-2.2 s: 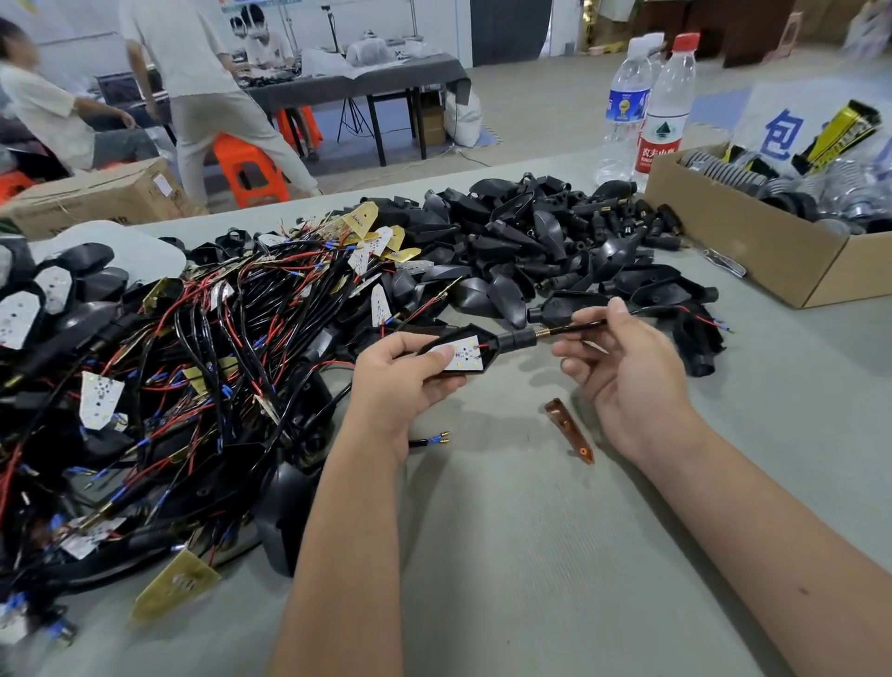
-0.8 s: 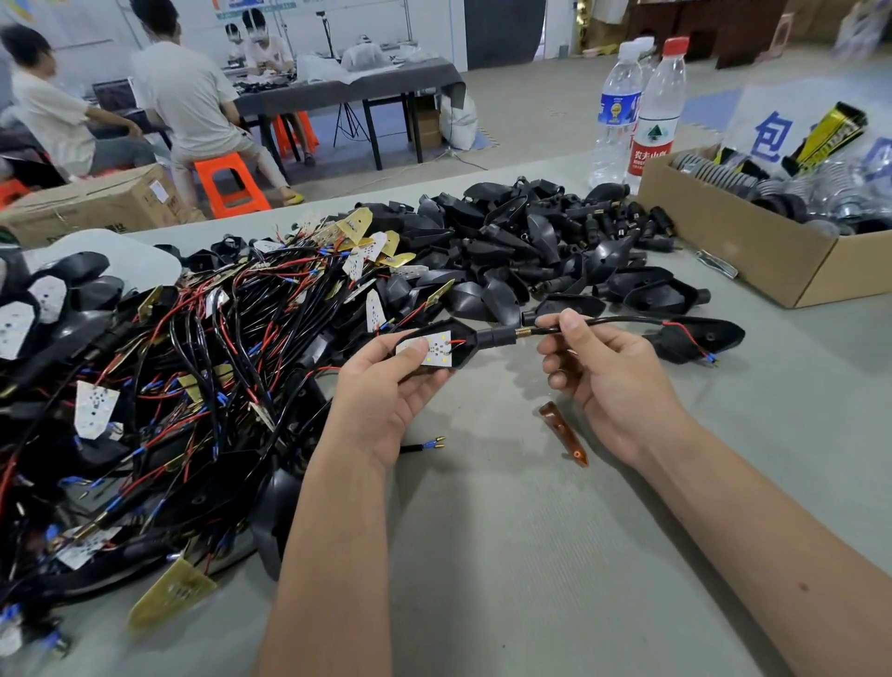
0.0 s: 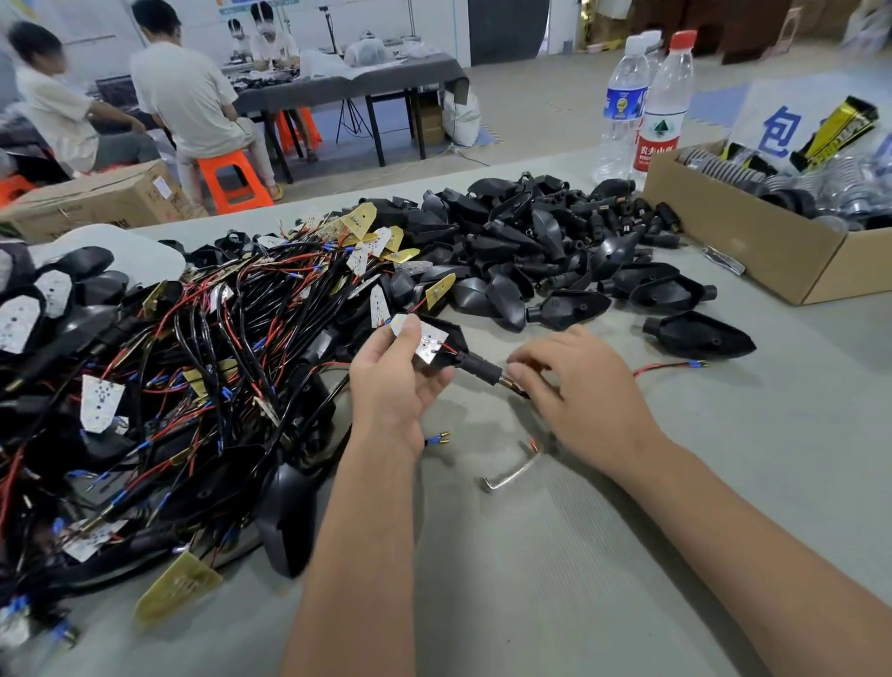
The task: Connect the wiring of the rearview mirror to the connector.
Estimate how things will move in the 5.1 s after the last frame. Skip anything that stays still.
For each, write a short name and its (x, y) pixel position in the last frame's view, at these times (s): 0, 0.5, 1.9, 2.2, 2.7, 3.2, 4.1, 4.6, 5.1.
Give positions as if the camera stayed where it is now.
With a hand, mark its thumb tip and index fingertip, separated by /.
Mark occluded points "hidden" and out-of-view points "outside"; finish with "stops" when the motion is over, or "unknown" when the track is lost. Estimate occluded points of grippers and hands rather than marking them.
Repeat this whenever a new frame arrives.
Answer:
black mirror assembly with white board and cable: (435, 343) (429, 342) (356, 336) (356, 337) (361, 336) (368, 335) (365, 337) (372, 338) (402, 302)
curved amber lens: (513, 468) (529, 479) stops
left hand: (414, 318)/(425, 325) (401, 325)/(422, 333) (328, 324)/(343, 335) (331, 324)/(343, 335) (335, 323)/(347, 335) (348, 322)/(351, 329) (348, 323)/(340, 332) (351, 326)/(352, 332) (356, 277)/(386, 296)
right hand: (511, 362)/(514, 371) (512, 381)/(528, 401) (580, 364)/(560, 381) (570, 359)/(546, 360) (572, 352)/(562, 359) (566, 357)/(549, 359) (552, 362)/(540, 370) (537, 365)/(528, 355) (404, 340)/(415, 320)

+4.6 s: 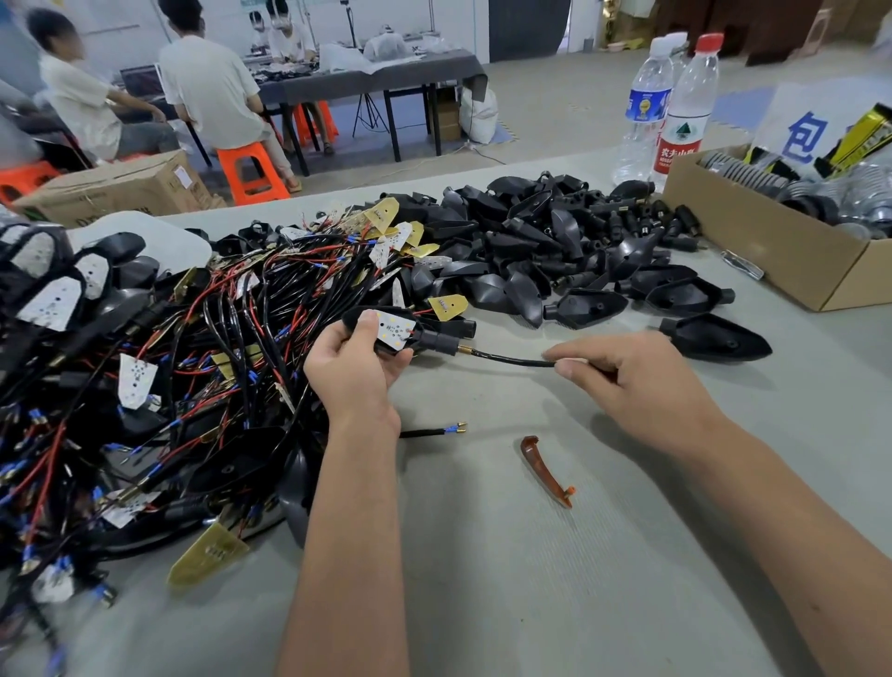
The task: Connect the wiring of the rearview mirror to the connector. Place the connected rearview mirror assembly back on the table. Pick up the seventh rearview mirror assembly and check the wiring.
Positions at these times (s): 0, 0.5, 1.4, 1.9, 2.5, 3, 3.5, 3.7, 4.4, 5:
black mirror assembly with white board and cable: (393, 329) (433, 293) (26, 252) stops
black mirror housing: hidden hidden hidden hidden (535, 292) (455, 320) (356, 303) (350, 302) (300, 256) (238, 268)
black mirror housing: (294, 496) (294, 496) (294, 496) (294, 496) (294, 496) (294, 496) (374, 485) (398, 482) (413, 481) (413, 481)
black cable with blue terminals: (424, 433) (424, 433) (424, 433) (424, 433) (424, 433) (424, 433) (399, 407) (469, 365) (357, 377) (112, 294)
left hand: (373, 316)/(374, 322) (382, 269)/(409, 288) outside (389, 313)/(399, 301) (438, 337)/(451, 328) (430, 298)/(439, 303) (310, 289)/(321, 299) (301, 290)/(311, 297) (246, 259)/(254, 267) unknown
right hand: (554, 361)/(545, 350) (427, 331)/(437, 313) outside (409, 269)/(409, 284) (545, 291)/(540, 258) (461, 308)/(467, 310) (436, 404)/(450, 398) (533, 340)/(547, 338) (408, 343)/(421, 349) (153, 287)/(166, 300)

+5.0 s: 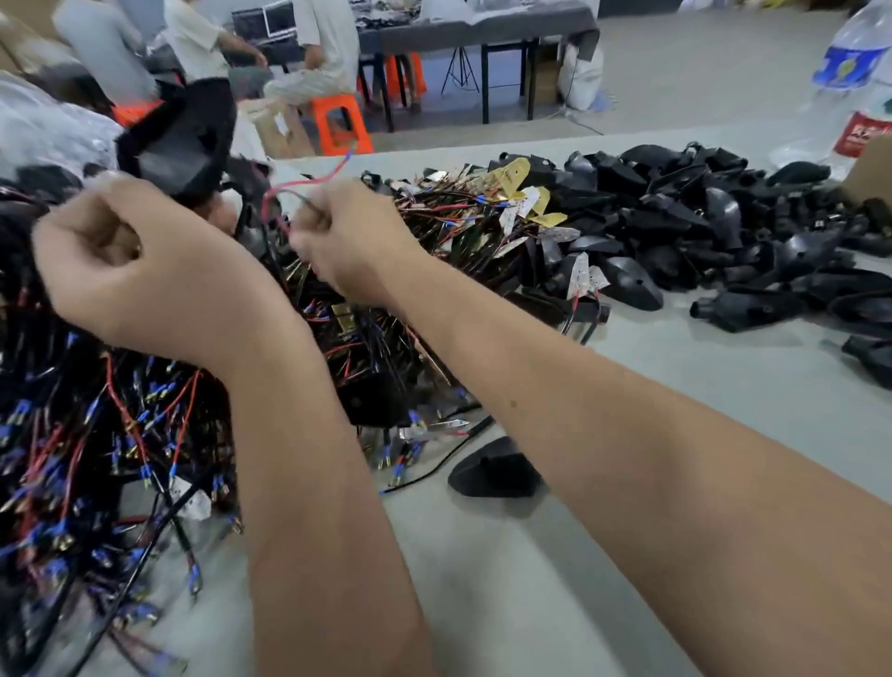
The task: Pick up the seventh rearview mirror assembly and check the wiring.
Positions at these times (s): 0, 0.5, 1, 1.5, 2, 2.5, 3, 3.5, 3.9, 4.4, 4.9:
black mirror housing: (383, 217) (329, 222) (309, 258) (332, 244) (558, 265) (624, 309) (631, 316) (645, 321) (674, 331) (675, 337) (689, 342)
black cable with LED board: hidden hidden (392, 267) (442, 161) (658, 310) (743, 298) (754, 299) (746, 300) (737, 300) (730, 308) (716, 323)
black cable with blue terminals: (275, 230) (405, 307) hidden hidden hidden hidden hidden hidden hidden hidden hidden
right hand: (299, 229)/(308, 244) (487, 272)/(446, 286) (384, 282)/(399, 282) (452, 85)/(449, 100) (726, 236)/(712, 256) (693, 322)/(695, 308) (715, 314)/(720, 301) (705, 312)/(710, 313) (701, 310)/(706, 314) (698, 313)/(706, 317) (724, 303)/(727, 312)

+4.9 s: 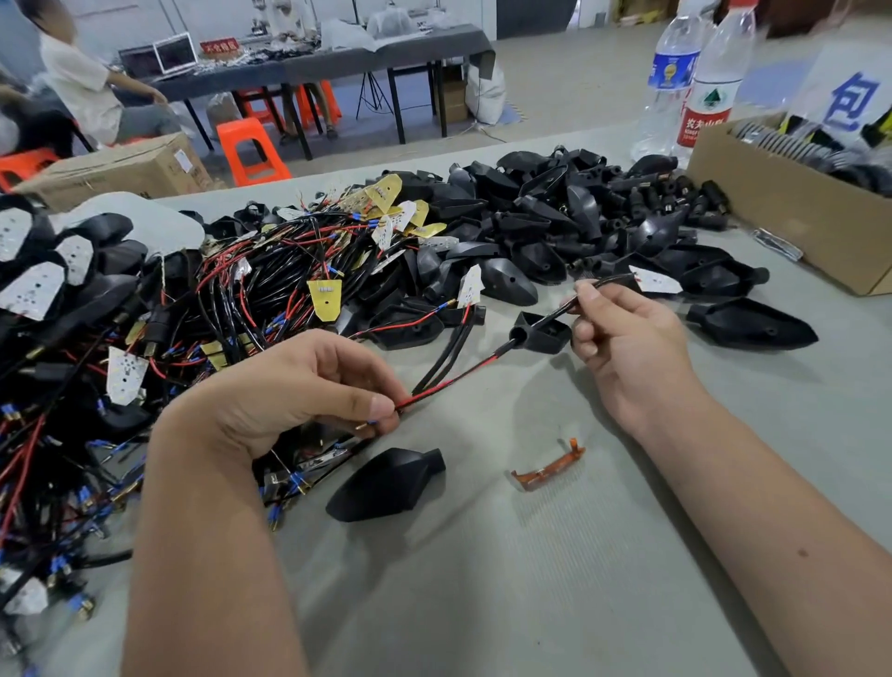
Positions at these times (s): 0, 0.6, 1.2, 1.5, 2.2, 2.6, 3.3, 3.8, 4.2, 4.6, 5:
black mirror housing: (541, 332) (532, 342) (528, 330) (519, 323) (528, 324) (527, 325) (551, 311) (589, 294) stops
black cable with LED board: (560, 311) (537, 343) (520, 349) (486, 369) (475, 370) (470, 375) (463, 378) (469, 345) (483, 325) (475, 318) (465, 314)
left hand: (396, 407)/(403, 402) (524, 373)/(522, 360) (493, 372)/(500, 351) (498, 361)/(503, 342) (498, 350)/(506, 343) (494, 341)/(503, 341) (491, 341)/(502, 344) (422, 369)/(441, 390) (421, 345)/(452, 356) (410, 337)/(446, 332) (392, 325)/(397, 343)
right hand: (577, 291)/(579, 299) (551, 306)/(557, 304) (593, 265)/(578, 318) (518, 303)/(516, 346) (583, 291)/(588, 282) (548, 301)/(546, 283) (562, 299)/(558, 306) (600, 286)/(606, 294) (610, 283)/(618, 296) stops

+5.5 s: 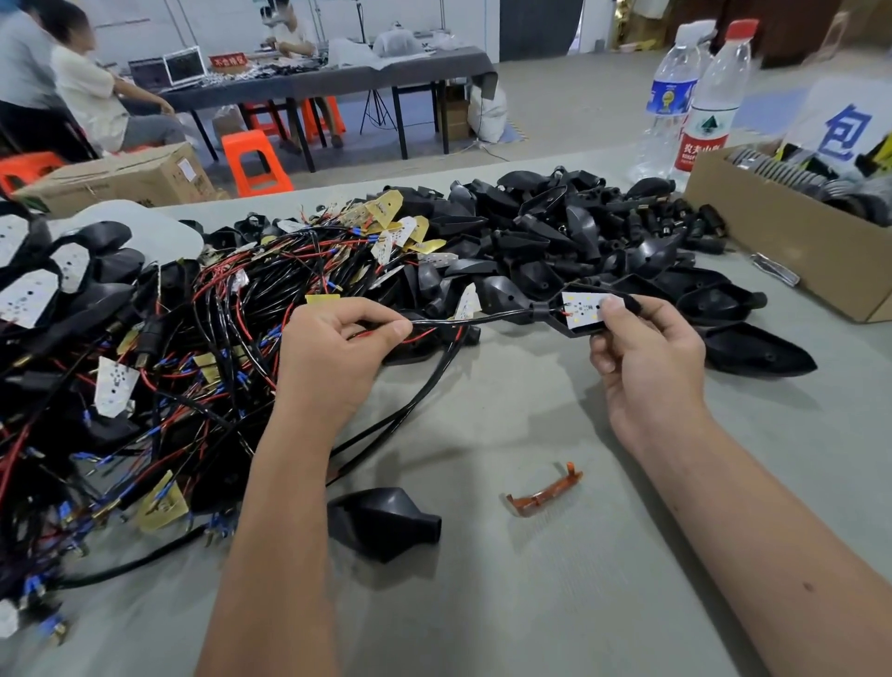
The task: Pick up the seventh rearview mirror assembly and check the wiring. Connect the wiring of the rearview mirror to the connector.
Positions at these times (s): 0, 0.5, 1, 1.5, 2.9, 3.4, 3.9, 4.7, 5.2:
black mirror housing: (583, 311) (596, 324) (560, 373) (687, 400) (638, 392) (620, 529) (692, 609) stops
black cable with LED board: (453, 321) (458, 326) (463, 355) (549, 373) (494, 361) (489, 413) (519, 483) (512, 472) (520, 472)
black connector stem: hidden hidden hidden hidden (721, 203) (559, 405) (543, 313) stops
left hand: (406, 321)/(410, 325) (299, 286)/(308, 298) (398, 255)/(407, 257) (502, 297)/(513, 303) (355, 282)/(357, 281) (387, 297)/(392, 292) (481, 343)/(493, 348) (477, 343)/(485, 343) (493, 337)/(494, 337)
right hand: (601, 305)/(612, 303) (620, 314)/(634, 321) (583, 359)/(628, 390) (699, 262)/(694, 262) (681, 179)/(680, 206) (541, 387)/(555, 400) (541, 321)/(535, 302) (536, 320)/(540, 305) (532, 321)/(541, 306)

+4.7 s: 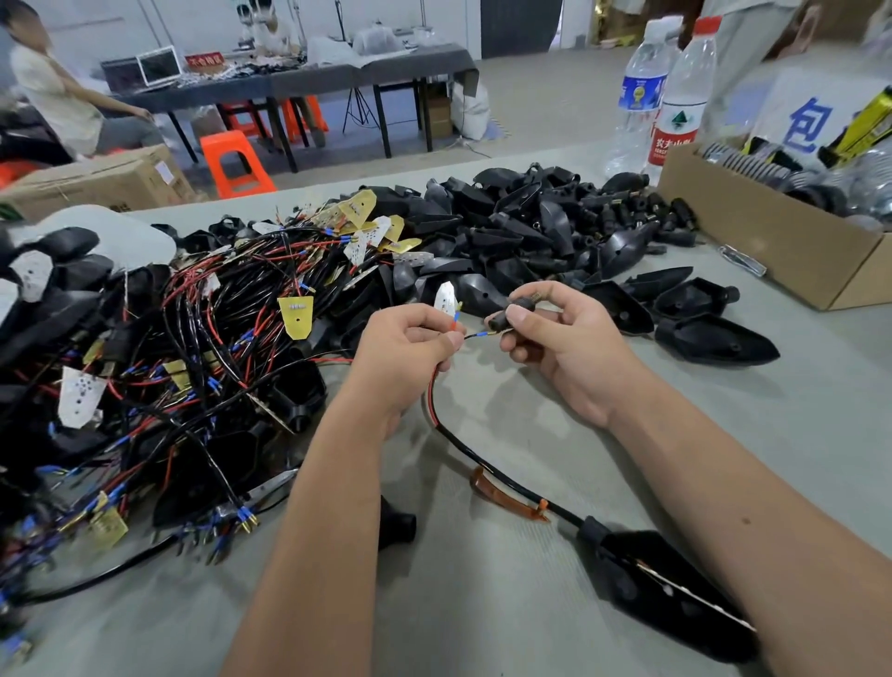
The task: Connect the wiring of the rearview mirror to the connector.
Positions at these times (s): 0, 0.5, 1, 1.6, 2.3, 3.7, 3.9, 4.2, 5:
black mirror housing: (672, 592) (674, 597) (679, 615) (681, 606) (656, 592) (646, 601) (650, 596) (658, 595) (675, 605)
black cable with LED board: (488, 468) (496, 467) (547, 448) (542, 443) (557, 429) (561, 423) (556, 423) (568, 421) (567, 436)
black connector stem: (511, 313) (513, 311) (530, 300) (532, 299) (538, 291) (534, 293) (538, 291) (541, 290) (526, 296)
left hand: (451, 341)/(459, 340) (467, 334)/(468, 334) (474, 318)/(472, 323) (499, 348)/(466, 335) (428, 267)/(453, 269) (486, 328)/(492, 321) (479, 316)/(490, 314) (483, 320)/(494, 318) (494, 316)/(504, 319)
right hand: (508, 316)/(512, 301) (505, 317)/(513, 302) (529, 296)/(531, 290) (524, 293)/(520, 299) (525, 290)/(522, 293) (527, 289)/(511, 294) (530, 286)/(516, 291) (534, 285)/(518, 291) (520, 294)/(505, 300)

